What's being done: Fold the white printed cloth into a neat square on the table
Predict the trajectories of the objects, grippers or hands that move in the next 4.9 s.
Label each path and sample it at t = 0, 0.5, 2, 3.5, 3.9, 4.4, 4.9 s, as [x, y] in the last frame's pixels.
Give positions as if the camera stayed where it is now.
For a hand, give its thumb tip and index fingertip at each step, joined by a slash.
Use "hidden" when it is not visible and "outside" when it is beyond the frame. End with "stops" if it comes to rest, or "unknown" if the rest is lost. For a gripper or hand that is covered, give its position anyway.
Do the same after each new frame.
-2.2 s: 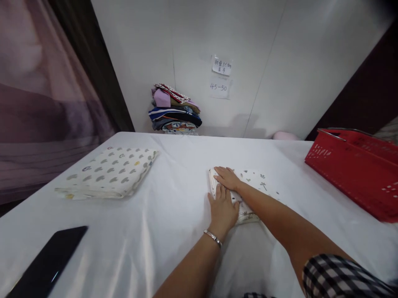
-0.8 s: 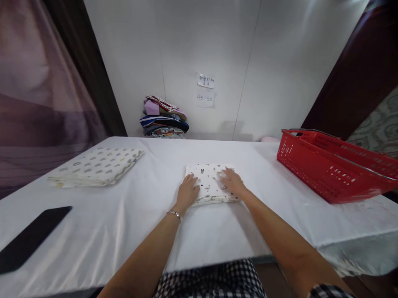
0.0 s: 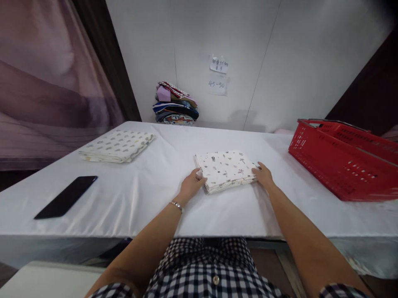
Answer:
white printed cloth with small scattered motifs: [227, 170] [226, 170] [233, 159] stops
left hand: [206, 179]/[201, 170] [195, 169]/[196, 156] [212, 169]/[217, 167] stops
right hand: [255, 169]/[259, 163] [251, 169]/[256, 164] [229, 176]/[227, 177] stops

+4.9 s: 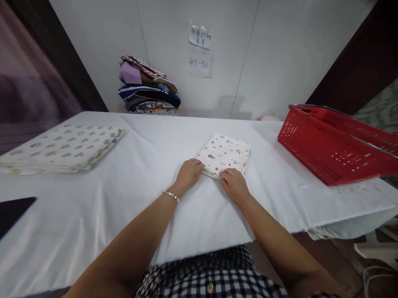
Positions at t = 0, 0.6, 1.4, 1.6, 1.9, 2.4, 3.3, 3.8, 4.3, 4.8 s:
left hand: [203, 169]/[206, 168] [192, 167]/[199, 163] [191, 166]/[197, 165] [190, 166]/[196, 165] [195, 170]/[198, 162] [194, 169]/[195, 164] [187, 169]/[187, 169] [188, 170]/[197, 167] [203, 179]/[215, 174] [217, 184]/[223, 178]
right hand: [221, 178]/[218, 175] [223, 177]/[219, 176] [224, 176]/[219, 175] [222, 177]/[219, 177] [222, 180]/[218, 176] [223, 180]/[219, 175] [221, 183]/[214, 179] [227, 177]/[222, 176] [240, 165]/[242, 172] [240, 168]/[242, 172]

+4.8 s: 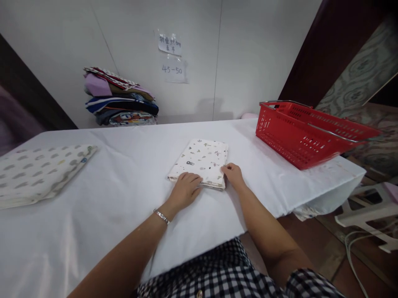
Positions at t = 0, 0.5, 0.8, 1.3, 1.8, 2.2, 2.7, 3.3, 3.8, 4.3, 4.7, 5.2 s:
white printed cloth with small scattered motifs: [201, 162] [203, 161] [203, 162] [203, 161] [203, 162] [203, 161] [189, 169] stops
left hand: [200, 188]/[205, 181] [215, 186]/[217, 182] [217, 182]/[216, 186] [218, 184]/[217, 188] [222, 192]/[222, 184] [217, 188]/[220, 188] [153, 198]/[162, 189] [174, 187]/[175, 186] [173, 185]/[173, 189] [172, 188]/[172, 191] stops
right hand: [222, 168]/[225, 172] [223, 167]/[226, 174] [223, 166]/[225, 174] [224, 165]/[224, 173] [223, 166]/[225, 174] [227, 163]/[227, 171] [227, 166]/[224, 165] [222, 174]/[217, 173] [222, 173]/[218, 175] [223, 175]/[217, 176] [224, 174]/[220, 174] [229, 174]/[224, 171]

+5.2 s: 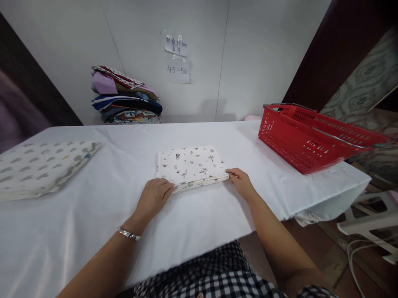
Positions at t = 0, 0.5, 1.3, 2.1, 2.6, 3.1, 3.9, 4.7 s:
left hand: [174, 187]/[174, 189] [174, 188]/[175, 189] [173, 188]/[175, 189] [178, 185]/[179, 184] [183, 183]/[184, 185] [177, 189]/[178, 190] [188, 202]/[187, 183] [176, 177]/[172, 168]
right hand: [230, 175]/[225, 172] [229, 177]/[225, 174] [228, 177]/[226, 176] [217, 177]/[213, 177] [217, 175]/[212, 177] [216, 181]/[211, 180] [199, 178]/[196, 169] [199, 168]/[200, 156]

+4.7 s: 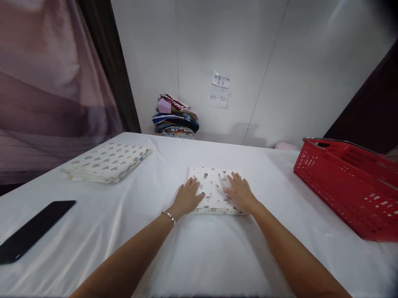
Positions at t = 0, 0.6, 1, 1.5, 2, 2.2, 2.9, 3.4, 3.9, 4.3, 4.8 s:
white printed cloth with small scattered motifs: [217, 189] [217, 189] [217, 189] [218, 190] [221, 188] [224, 185] [224, 183] [224, 182] [225, 182] [226, 183] [224, 186]
left hand: [203, 195]/[201, 185] [207, 180]/[201, 171] [205, 181]/[199, 173] [196, 178]/[190, 171] [200, 184]/[189, 178] [205, 188]/[194, 178] [192, 175]/[191, 167] [191, 173]/[196, 170] [191, 174]/[194, 169] [198, 183]/[193, 182] [205, 193]/[197, 188]
right hand: [225, 191]/[228, 179] [230, 190]/[232, 182] [230, 189]/[233, 181] [242, 189]/[246, 180] [246, 182]/[250, 173] [249, 179]/[251, 170] [208, 217]/[204, 200] [209, 213]/[203, 203] [209, 214]/[203, 204] [208, 215]/[202, 203] [249, 185]/[250, 180]

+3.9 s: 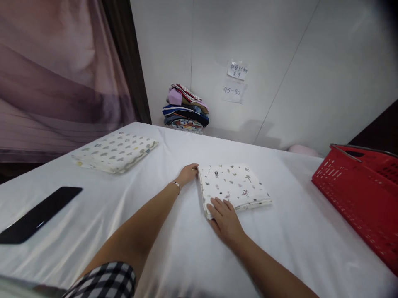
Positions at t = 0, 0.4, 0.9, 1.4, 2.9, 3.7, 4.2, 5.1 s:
left hand: [197, 171]/[200, 166] [203, 183]/[198, 180] [209, 194]/[202, 188] [201, 187]/[200, 193] [203, 183]/[201, 187] [201, 174]/[200, 180] [199, 171]/[196, 178] unknown
right hand: [212, 218]/[207, 206] [211, 220]/[206, 206] [259, 191]/[260, 186] [262, 194]/[264, 189] stops

